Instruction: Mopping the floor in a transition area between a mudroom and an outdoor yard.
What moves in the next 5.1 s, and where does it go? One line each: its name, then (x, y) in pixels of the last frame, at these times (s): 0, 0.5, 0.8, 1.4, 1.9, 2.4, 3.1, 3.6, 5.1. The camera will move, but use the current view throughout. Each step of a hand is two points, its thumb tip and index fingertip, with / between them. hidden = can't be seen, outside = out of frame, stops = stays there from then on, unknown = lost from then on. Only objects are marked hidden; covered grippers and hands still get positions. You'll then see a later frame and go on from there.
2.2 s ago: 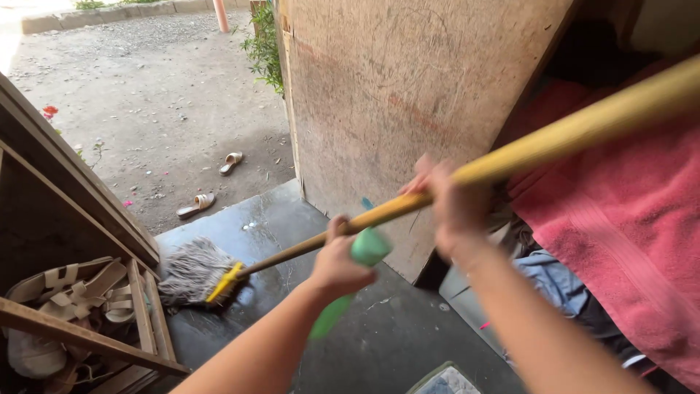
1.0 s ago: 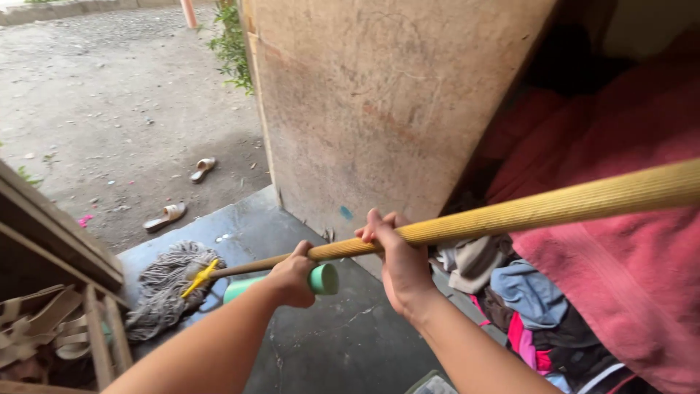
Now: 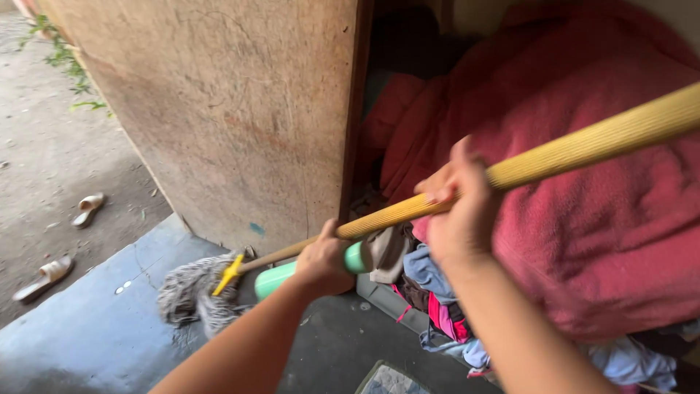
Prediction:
string mop with yellow handle: (377, 221) (304, 265) (342, 254) (663, 350) (593, 358) (499, 344) (669, 268) (600, 289) (627, 279)
green spray bottle: (312, 271) (248, 304) (294, 299) outside outside (411, 376) (598, 335) (536, 332) (504, 392)
left hand: (352, 267)/(352, 254) (261, 318)/(278, 285) (311, 309)/(328, 283) outside/(671, 391) outside/(564, 372) (431, 389)/(441, 347) (636, 341)/(619, 300) (569, 346)/(549, 308) (510, 328)/(492, 321)
right hand: (465, 143)/(459, 187) (330, 240)/(327, 263) (411, 201)/(408, 234) outside outside (596, 333)/(601, 358) outside outside outside

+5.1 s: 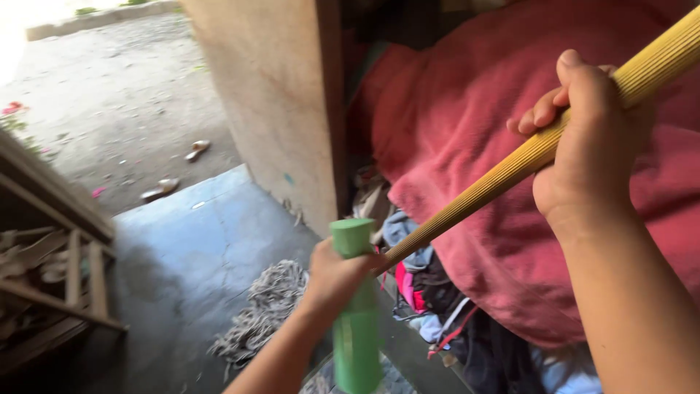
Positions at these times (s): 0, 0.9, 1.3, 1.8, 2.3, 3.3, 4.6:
string mop with yellow handle: (454, 213) (357, 182) (337, 176) (331, 173) stops
green spray bottle: (355, 306) (230, 291) (220, 286) (213, 287) (205, 287) (215, 279) (213, 279)
left hand: (381, 258)/(376, 253) (245, 267)/(236, 270) (232, 264)/(222, 271) (223, 268)/(211, 278) (213, 269)/(200, 281) (225, 258)/(216, 260) (224, 257)/(209, 267)
right hand: (569, 56)/(578, 91) (401, 76)/(404, 102) (372, 72)/(378, 96) (360, 68)/(368, 88) (350, 66)/(358, 86) stops

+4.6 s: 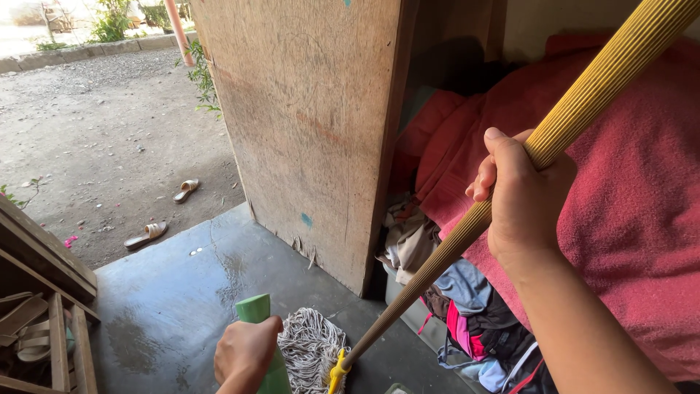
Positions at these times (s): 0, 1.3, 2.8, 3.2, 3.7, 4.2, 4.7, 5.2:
string mop with yellow handle: (459, 240) (460, 242) (453, 234) (460, 238) (480, 246) (574, 233) (554, 280) (602, 278)
green spray bottle: (264, 350) (264, 349) (243, 345) (258, 338) (398, 342) (475, 307) (502, 321) (541, 327)
left hand: (276, 323)/(255, 336) (279, 320)/(260, 329) (258, 310)/(241, 318) (278, 299)/(265, 294) (433, 343)/(442, 310) (517, 323)/(525, 290) (539, 330)/(542, 319) (600, 342)/(600, 319)
right hand: (491, 133)/(505, 154) (495, 135)/(508, 155) (480, 131)/(494, 148) (489, 134)/(503, 155) (546, 101)/(568, 135) outside (688, 227)/(697, 255) outside

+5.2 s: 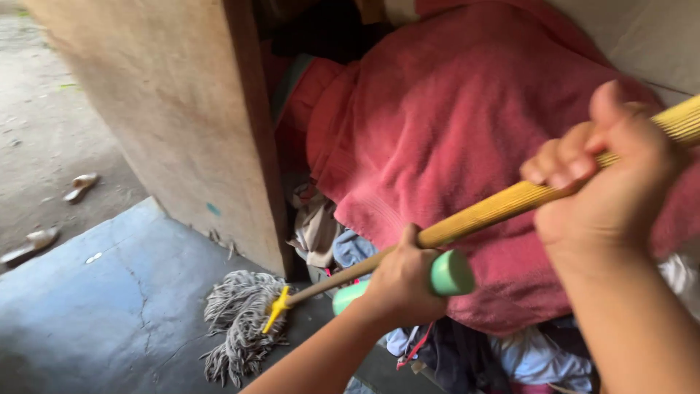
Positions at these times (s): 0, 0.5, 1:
string mop with yellow handle: (432, 235) (368, 255) (363, 223)
green spray bottle: (399, 288) (311, 291) (337, 267)
left hand: (446, 293)/(449, 271) (338, 302)/(351, 282) (358, 282)/(365, 237)
right hand: (616, 89)/(611, 151) (419, 224)/(426, 243) (438, 161)/(446, 175)

